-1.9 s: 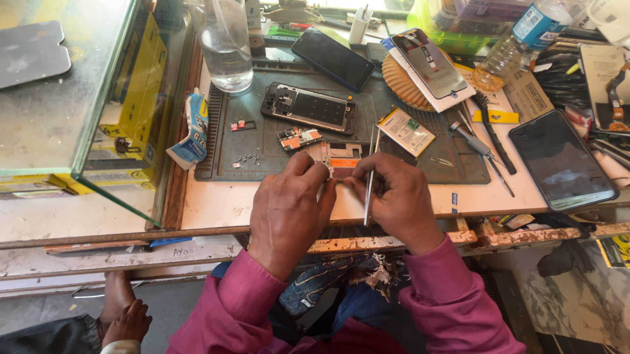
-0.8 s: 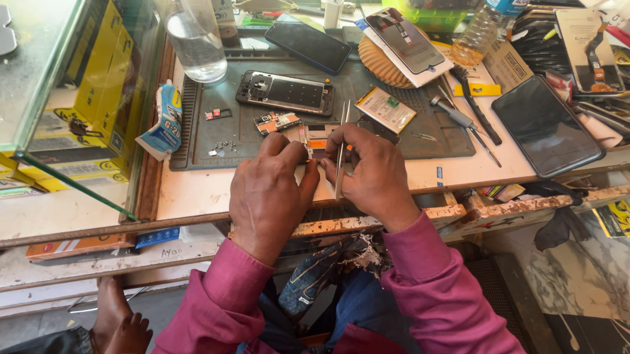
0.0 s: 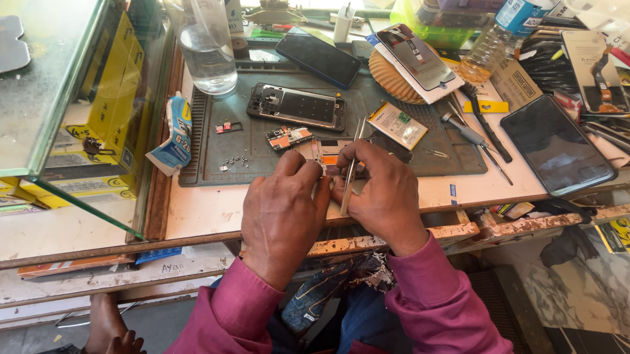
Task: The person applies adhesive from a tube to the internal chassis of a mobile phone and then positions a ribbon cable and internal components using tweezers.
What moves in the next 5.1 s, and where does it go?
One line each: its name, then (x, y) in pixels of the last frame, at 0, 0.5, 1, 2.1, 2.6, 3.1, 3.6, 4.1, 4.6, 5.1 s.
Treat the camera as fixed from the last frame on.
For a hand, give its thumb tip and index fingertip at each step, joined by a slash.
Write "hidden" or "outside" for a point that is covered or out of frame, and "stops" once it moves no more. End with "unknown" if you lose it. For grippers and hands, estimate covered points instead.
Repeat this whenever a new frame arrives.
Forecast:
metal tweezers: (352, 167) (352, 168) (352, 165) (353, 165) (353, 167) (358, 169) (359, 169) (597, 136) (461, 157) (462, 154)
left hand: (327, 178)/(317, 178) (328, 179)/(318, 177) (328, 179)/(320, 176) (326, 178)/(318, 176) (326, 179)/(316, 177) (314, 186)/(315, 175) (316, 190)/(316, 178) stops
right hand: (333, 180)/(344, 160) (331, 179)/(343, 159) (333, 180)/(344, 159) (333, 180)/(344, 159) (334, 180)/(346, 162) (339, 181)/(347, 164) (339, 181)/(349, 165) (504, 105)/(514, 85) (453, 163)/(458, 144) (465, 160)/(453, 137)

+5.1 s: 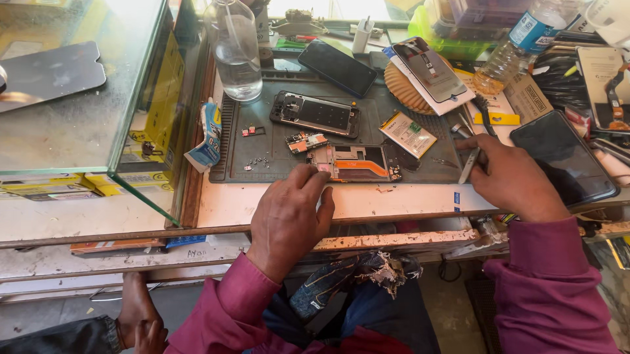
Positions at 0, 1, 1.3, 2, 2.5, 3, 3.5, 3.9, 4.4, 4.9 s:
metal tweezers: (471, 162) (468, 149) stops
phone chassis with orange ribbon cable: (354, 163) (349, 164) (349, 164) (355, 166) (356, 175) (360, 179) (359, 179) (358, 179) (354, 181) (350, 179)
left hand: (329, 192)/(328, 175) (307, 178)/(293, 140) (306, 172)/(291, 142) (301, 171)/(289, 140) (301, 169)/(294, 149) (331, 197)/(316, 181) (328, 191)/(316, 186) stops
right hand: (474, 168)/(463, 146) (357, 175)/(351, 137) (337, 161)/(334, 135) (372, 194)/(363, 141) (372, 203)/(367, 152) (340, 175)/(340, 169) (337, 181)/(344, 174) (339, 185)/(347, 176) (343, 192)/(348, 183) (342, 196)/(349, 185)

